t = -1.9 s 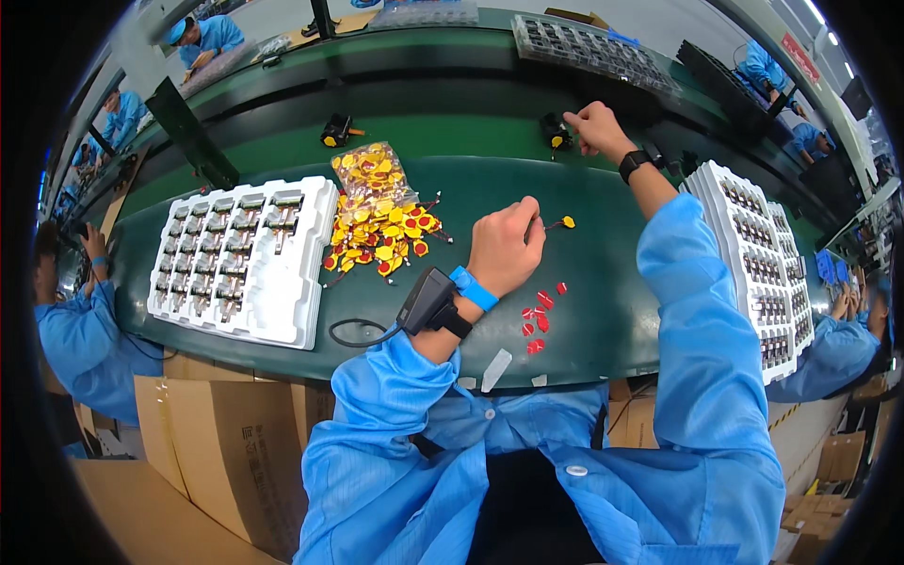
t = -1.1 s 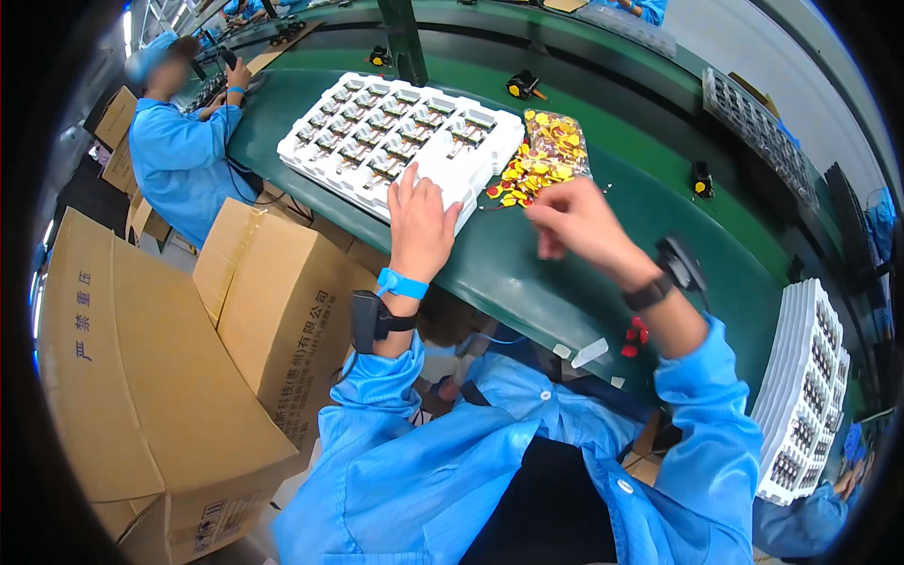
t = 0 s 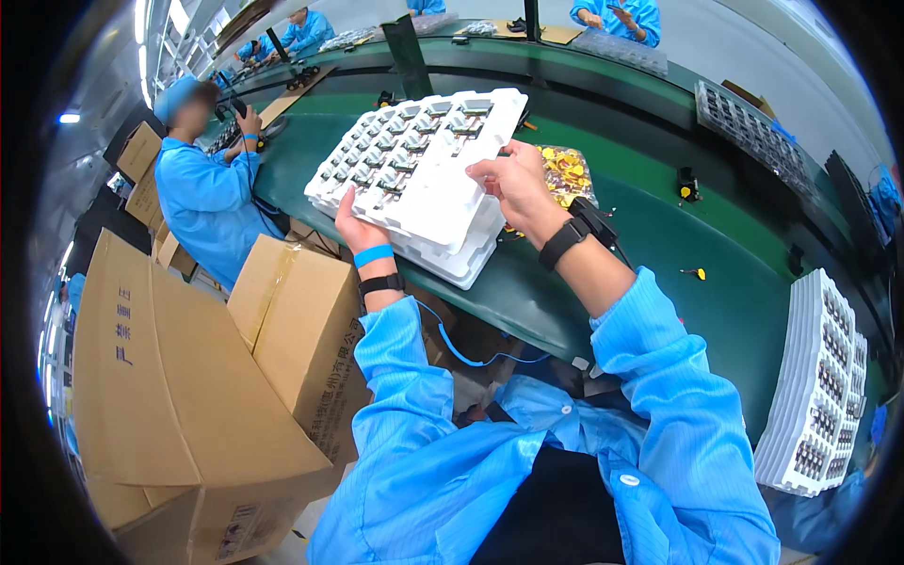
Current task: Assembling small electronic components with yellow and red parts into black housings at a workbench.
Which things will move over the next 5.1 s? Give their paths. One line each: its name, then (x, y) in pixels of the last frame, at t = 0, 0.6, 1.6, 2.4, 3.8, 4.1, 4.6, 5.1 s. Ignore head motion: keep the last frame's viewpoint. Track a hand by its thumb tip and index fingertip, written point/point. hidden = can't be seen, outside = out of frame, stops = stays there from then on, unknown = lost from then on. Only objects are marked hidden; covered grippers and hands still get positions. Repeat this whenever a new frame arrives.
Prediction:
white plastic tray filled with circuit boards: (417, 167) (741, 283) (828, 399) (828, 382) stops
yellow disc with wire lead: (699, 274) (699, 274) (699, 274) (699, 274) (687, 272) (684, 274) (692, 264) (711, 258)
left hand: (349, 186)/(351, 168) (595, 201)/(628, 185) (822, 346)/(805, 350) (645, 313)/(627, 307) (685, 272)/(681, 277) (680, 277)/(679, 277) (685, 267)/(683, 276) (679, 270)/(675, 269)
right hand: (470, 167)/(473, 149) (781, 421)/(808, 371) (808, 490)/(799, 493) (781, 447)/(789, 434) (692, 276)/(689, 273) (692, 276)/(686, 285) (702, 266)/(698, 273) (720, 260)/(715, 274)

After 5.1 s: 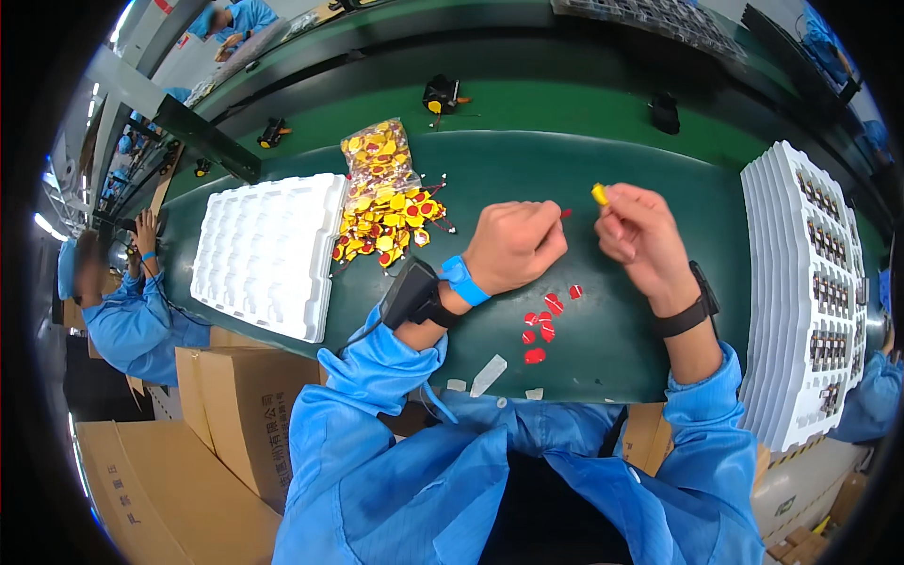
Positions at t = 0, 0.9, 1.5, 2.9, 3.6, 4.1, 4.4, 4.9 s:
yellow disc with wire lead: (599, 194) (616, 167) (614, 166) (606, 166) (612, 164) (659, 141) (660, 187) (530, 449)
red adhesive backing piece: (566, 215) (563, 273) (563, 273) (563, 273) (563, 273) (563, 273) hidden hidden
black housing with yellow disc and ribbon cable: (442, 95) (427, 94) (424, 94) (342, 121) stops
black plastic housing: (664, 113) (664, 113) (664, 113) (664, 113) (579, 80) (727, 395) (642, 417) (646, 447)
left hand: (557, 225)/(550, 227) (407, 101)/(405, 83) (401, 120)/(401, 107) (400, 155)/(378, 147) (594, 117)/(593, 108) (651, 496)/(643, 479) (574, 500)/(572, 492) (553, 512)/(550, 501)
right hand: (614, 192)/(612, 213) (625, 167)/(623, 185) (619, 167)/(618, 186) (614, 166)/(613, 185) (616, 164)/(613, 177) (658, 146)/(650, 153) (664, 215)/(653, 220) (523, 450)/(528, 445)

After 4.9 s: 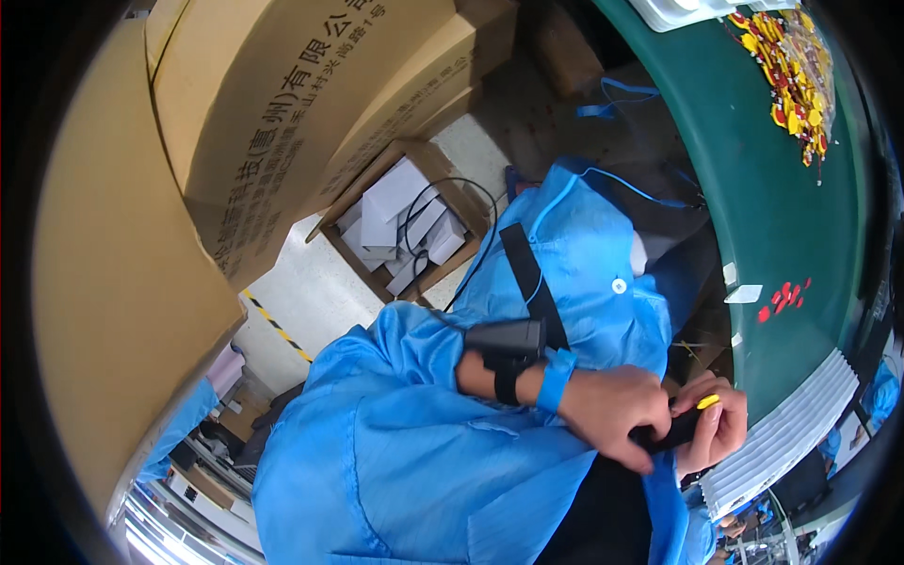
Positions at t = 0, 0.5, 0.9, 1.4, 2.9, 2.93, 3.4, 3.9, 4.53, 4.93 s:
yellow disc with wire lead: (708, 403) (669, 431) (673, 389) (699, 388) (824, 306) (824, 306) (834, 315) hidden hidden hidden
black plastic housing: (672, 428) (652, 418) (625, 412) (653, 390) (853, 317) (853, 318) (867, 345) (868, 385) (867, 394) (857, 393)
left hand: (646, 461)/(636, 440) (662, 410)/(650, 431) (629, 414)/(618, 416) (655, 429)/(656, 416) (824, 306)/(824, 297) (826, 308)/(824, 296) (846, 314)/(838, 312) (820, 299)/(829, 289) (822, 284)/(859, 275) (812, 296)/(849, 290)
right hand: (717, 407)/(706, 395) (675, 435)/(675, 412) (679, 390)/(677, 380) (707, 397)/(707, 381) (827, 318)/(822, 322) (826, 318)/(822, 322) (840, 319)/(852, 292) (832, 322)/(859, 282) (765, 495)/(762, 494) (754, 477)/(750, 482)

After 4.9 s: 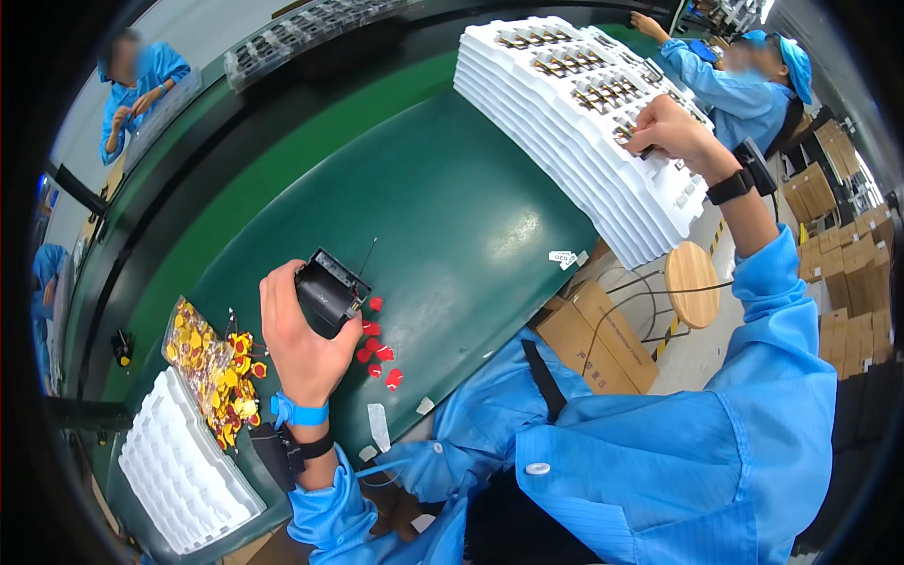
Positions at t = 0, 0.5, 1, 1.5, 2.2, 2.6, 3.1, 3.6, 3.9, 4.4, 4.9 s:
black plastic housing: (331, 292) (332, 283) (321, 286) (327, 280) (324, 288) (330, 288) (331, 294) (328, 301) (330, 301) (332, 297) (314, 128)
small circuit board with ribbon cable: (631, 138) (509, 176) (330, 257) (336, 248) (331, 254) (338, 256) (340, 259) (338, 268) (342, 270) (335, 266) hidden
left hand: (345, 311)/(306, 265) (351, 309)/(308, 257) (341, 312)/(295, 259) (345, 314)/(296, 262) (344, 310)/(292, 262) (348, 315)/(299, 262) (329, 287)/(316, 261) (323, 285)/(312, 275) (325, 288)/(314, 278) (328, 283)/(308, 266) (311, 270)/(301, 256)
right hand: (634, 147)/(643, 147) (502, 213)/(511, 204) (339, 270)/(358, 265) (341, 260)/(360, 263) (332, 269)/(354, 270) (338, 275)/(362, 269) (344, 274)/(360, 273) (341, 282)/(357, 282) (345, 283)/(358, 282) (343, 279)/(351, 277) (315, 115)/(329, 117)

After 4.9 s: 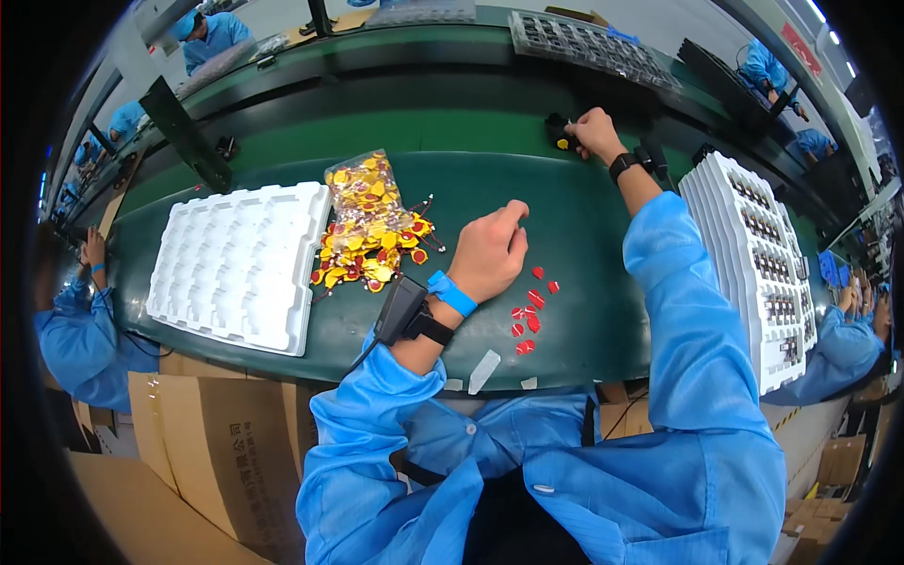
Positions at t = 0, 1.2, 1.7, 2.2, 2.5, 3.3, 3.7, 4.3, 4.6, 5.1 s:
yellow disc with wire lead: (562, 143) (406, 136) stops
black plastic housing: (561, 131) (411, 123) stops
small white cardboard box: hidden (371, 485) (371, 485) (371, 485) (371, 485) (372, 486) (413, 499) (413, 501) (394, 510) hidden
left hand: (521, 229)/(523, 214) (413, 502)/(408, 500) (434, 446)/(435, 449) (448, 489)/(436, 485) (428, 512)/(422, 509) (384, 497)/(352, 499) (440, 507)/(409, 515) (409, 501)/(401, 510) (415, 517)/(394, 524) (519, 409)/(493, 400)
right hand: (568, 123)/(576, 132) (576, 121)/(584, 117) (589, 112)/(595, 105) (597, 116)/(603, 109) (592, 120)/(598, 113) (585, 128)/(592, 123) (591, 128)/(597, 123) (592, 132)/(600, 128) (587, 139)/(593, 135) unknown

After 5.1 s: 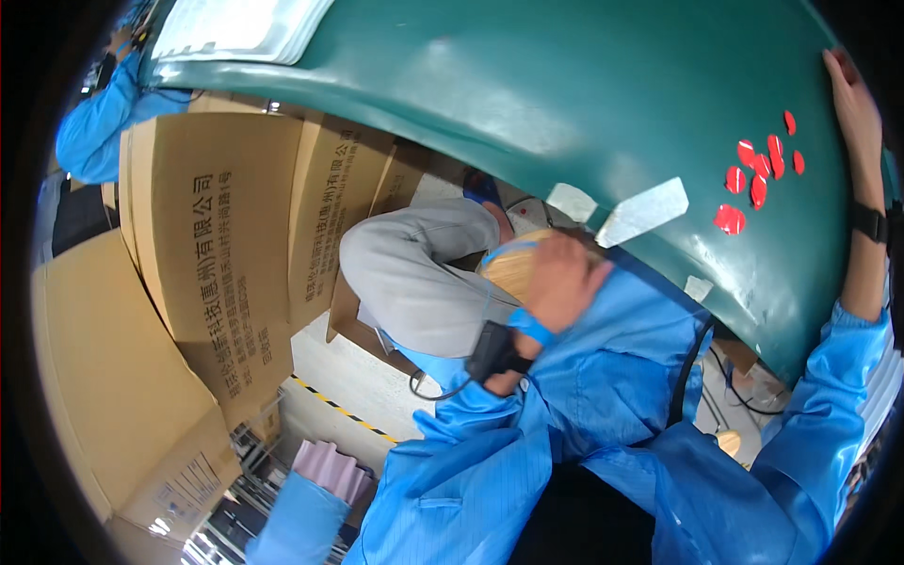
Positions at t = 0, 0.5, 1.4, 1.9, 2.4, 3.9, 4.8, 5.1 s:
left hand: (604, 273)/(579, 241) (609, 281)/(602, 267) (632, 440)/(648, 400) (596, 328)/(601, 274) (524, 263)/(520, 260) (801, 121)/(791, 108) (768, 92)/(777, 80) (798, 117)/(813, 99)

